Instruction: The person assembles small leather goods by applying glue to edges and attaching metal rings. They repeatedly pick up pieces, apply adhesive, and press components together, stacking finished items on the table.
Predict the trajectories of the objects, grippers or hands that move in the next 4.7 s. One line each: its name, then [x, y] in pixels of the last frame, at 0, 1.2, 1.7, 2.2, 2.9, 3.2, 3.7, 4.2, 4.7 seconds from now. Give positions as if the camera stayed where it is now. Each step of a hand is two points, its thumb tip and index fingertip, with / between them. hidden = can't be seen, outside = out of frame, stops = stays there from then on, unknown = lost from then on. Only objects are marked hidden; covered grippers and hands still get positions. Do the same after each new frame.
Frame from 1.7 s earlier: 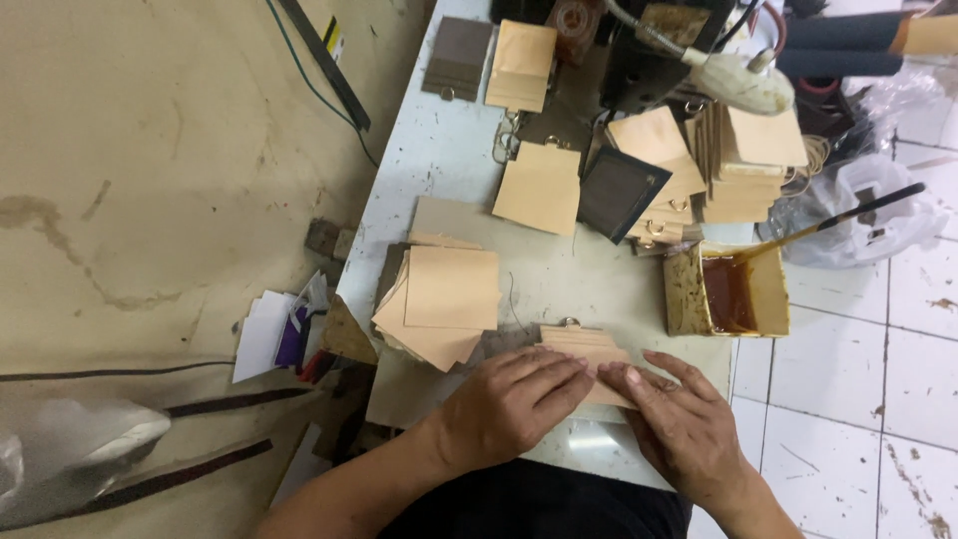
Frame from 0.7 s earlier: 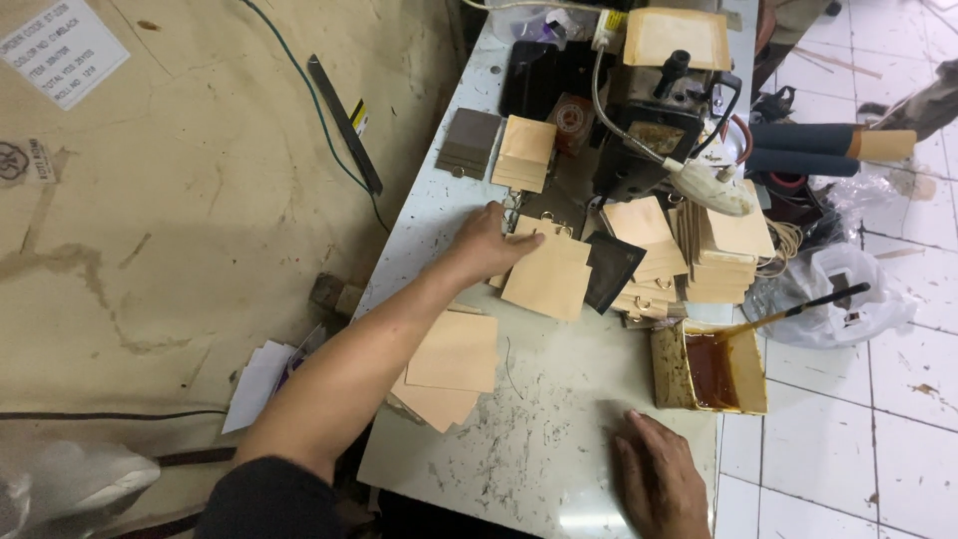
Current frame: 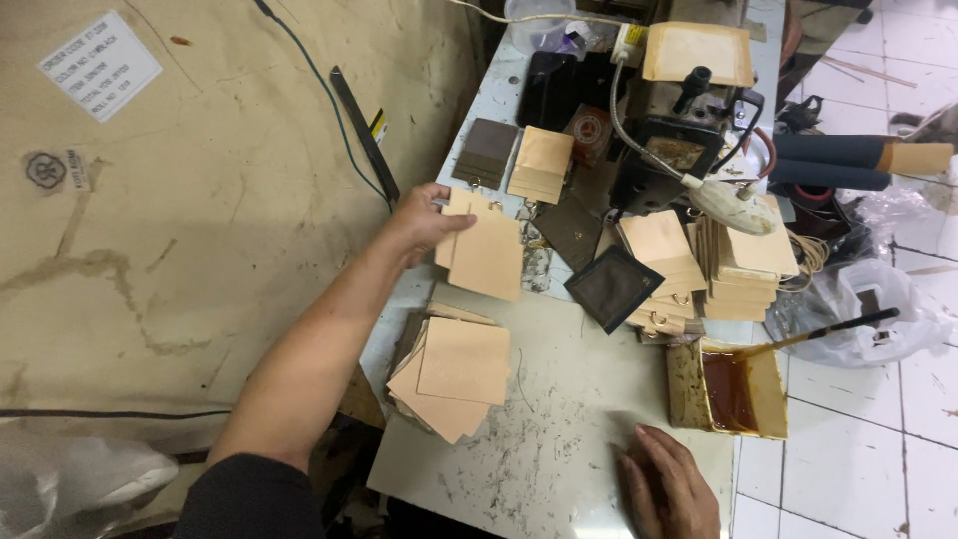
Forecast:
tan leather card holder with ring: [461, 228] [419, 259] stops
tan slotted card holder base with ring: [540, 165] [542, 155] [510, 185] [560, 460] stops
tan leather pocket panel with glued edges: [698, 54] [698, 54] [698, 54] [698, 54] [695, 35] [692, 47] [649, 260] outside [565, 538]
left hand: [473, 222]/[454, 196] [569, 191]/[520, 173] [496, 237]/[460, 163] [540, 408]/[640, 424] [648, 53]/[640, 51] [628, 78]/[659, 65] [605, 230]/[631, 206] outside/[561, 532] [517, 505]/[521, 515]
right hand: [624, 463]/[637, 430] [616, 458]/[629, 432] [615, 465]/[624, 437] [637, 465]/[655, 422] [589, 456]/[604, 419] [599, 455]/[610, 424] [662, 489]/[706, 450] outside [610, 509]/[645, 451]

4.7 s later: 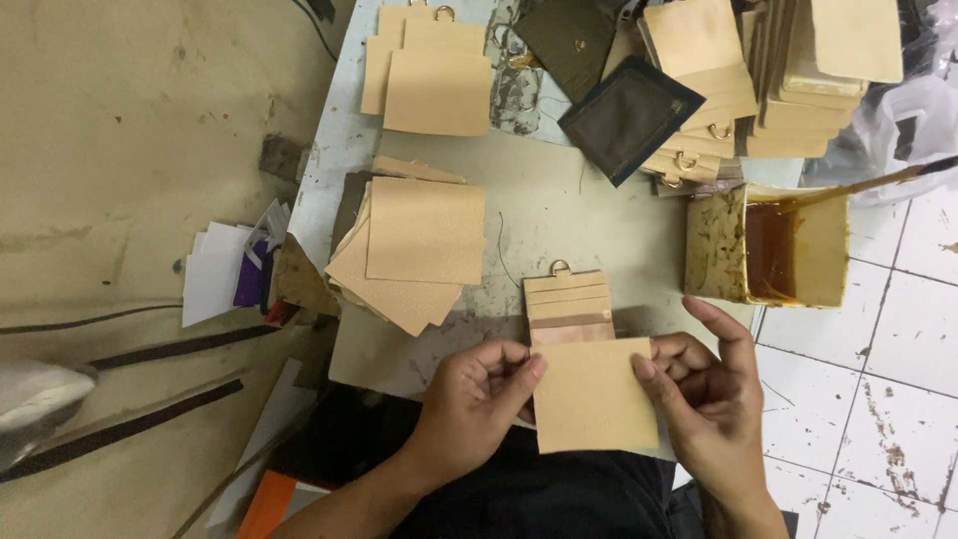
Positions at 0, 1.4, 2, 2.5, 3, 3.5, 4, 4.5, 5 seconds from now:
tan slotted card holder base with ring: [573, 329] [573, 329] [573, 329] [573, 329] [573, 329] [573, 329] [573, 329] [544, 325] [543, 330]
tan leather pocket panel with glued edges: [594, 395] [566, 373] [575, 371] [576, 368] [574, 370] [570, 369] [568, 372] [540, 359] [542, 360]
left hand: [541, 368]/[545, 377] [531, 346]/[518, 366] [534, 345]/[521, 365] [535, 346]/[525, 364] [536, 346]/[522, 361] [536, 345]/[522, 363] [535, 346]/[518, 358] [514, 353]/[488, 341] [515, 356]/[495, 343]
right hand: [644, 365]/[687, 303] [621, 359]/[665, 310] [624, 356]/[669, 312] [621, 351]/[667, 300] [619, 351]/[664, 299] [614, 349]/[659, 294] [613, 352]/[658, 296] [624, 370]/[676, 314] [579, 363]/[628, 290]

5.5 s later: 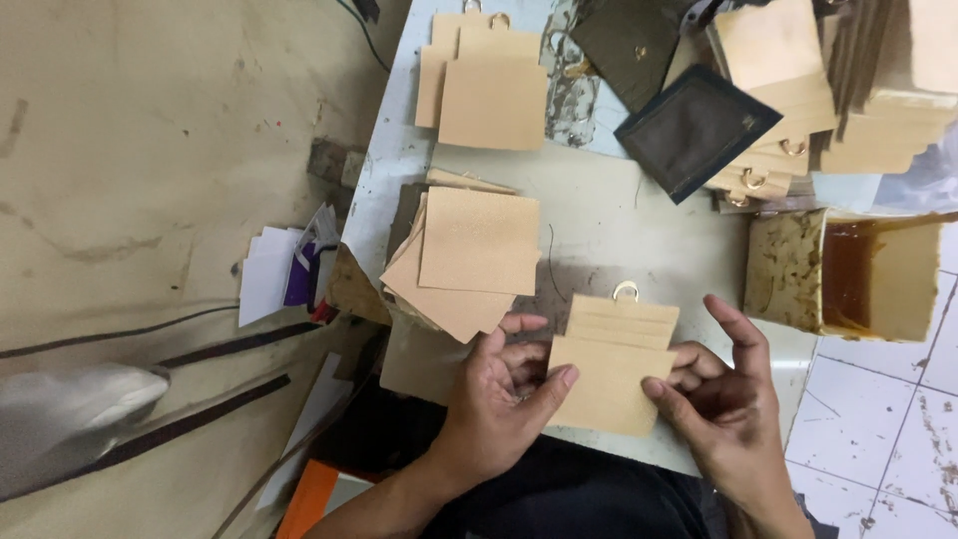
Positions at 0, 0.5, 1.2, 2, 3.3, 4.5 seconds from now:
tan slotted card holder base with ring: [614, 359] [634, 364] [642, 369] [645, 371] [634, 363] [642, 361]
tan leather pocket panel with glued edges: [606, 385] [630, 392] [644, 401] [643, 402] [634, 396] [635, 395]
left hand: [574, 375]/[548, 324] [588, 364]/[575, 346] [601, 367]/[596, 348] [592, 361]/[594, 347] [578, 345]/[586, 324] [609, 365]/[603, 343]
right hand: [655, 390]/[710, 300] [692, 378]/[760, 305] [709, 365]/[763, 306] [715, 365]/[758, 298] [709, 353]/[742, 291] [699, 352]/[759, 293]

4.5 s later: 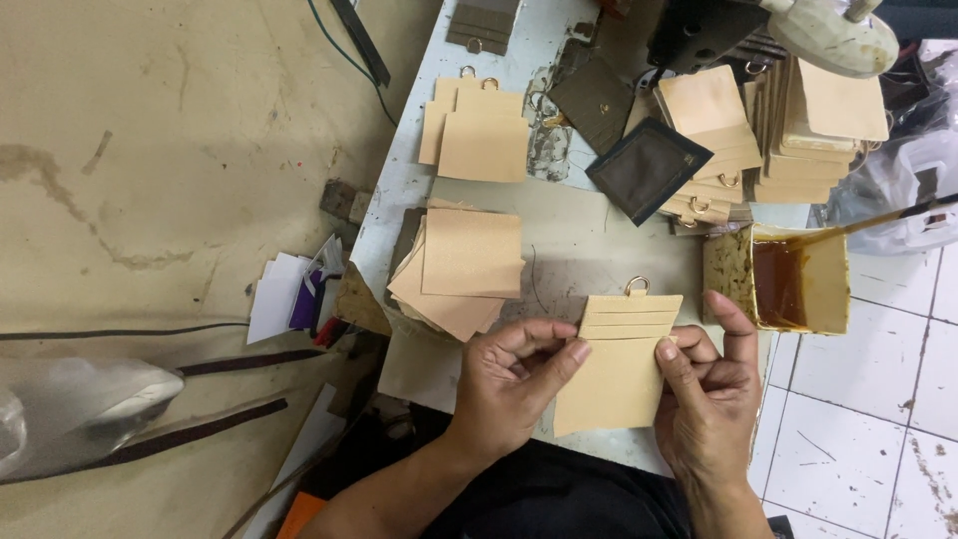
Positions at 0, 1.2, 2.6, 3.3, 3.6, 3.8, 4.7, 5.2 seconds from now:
tan slotted card holder base with ring: [617, 359] [617, 358] [625, 370] [605, 354] [599, 340] stops
tan leather pocket panel with glued edges: [611, 385] [642, 381] [648, 392] [603, 372] [603, 350] [593, 335] [585, 338] [585, 338]
left hand: [585, 352]/[580, 336] [573, 350]/[571, 327] [568, 396]/[571, 387] [552, 339]/[556, 323] [564, 357]/[540, 304] [573, 362]/[531, 294] [567, 422]/[554, 333] [518, 366]/[519, 328]
right hand: [665, 348]/[713, 298] [666, 350]/[710, 297] [689, 400]/[721, 319] [657, 353]/[691, 297] [632, 348]/[673, 292] [618, 356]/[663, 289] [618, 384]/[619, 309] [540, 330]/[569, 250]

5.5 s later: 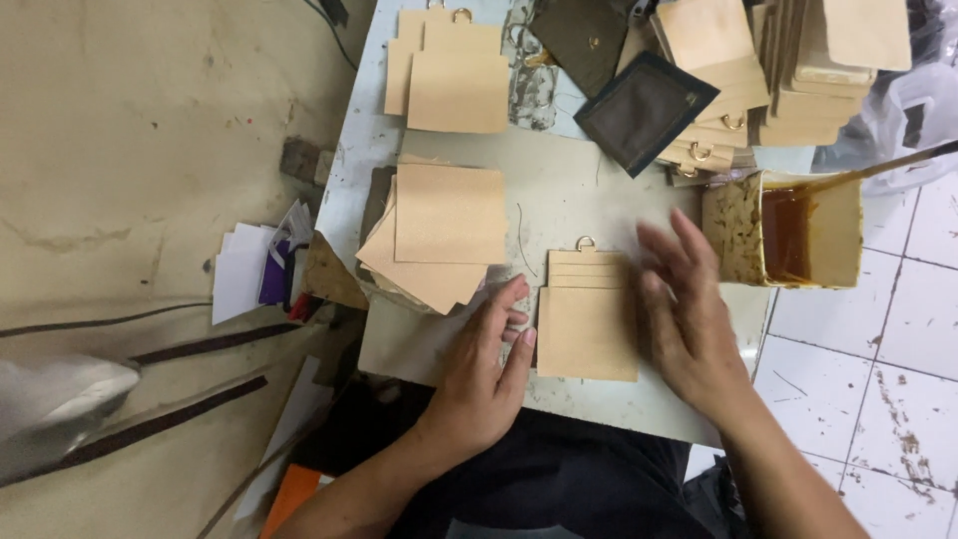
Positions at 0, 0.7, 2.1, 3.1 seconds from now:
tan slotted card holder base with ring: [588, 311] [599, 324] [614, 334] [608, 326]
tan leather pocket panel with glued edges: [588, 334] [614, 349] [646, 382] [593, 392]
left hand: [530, 336]/[523, 284] [556, 319]/[547, 267] [567, 329]/[546, 272] [567, 346]/[543, 301]
right hand: [644, 285]/[670, 215] [639, 332]/[682, 272] [659, 334]/[729, 271] [642, 324]/[677, 255]

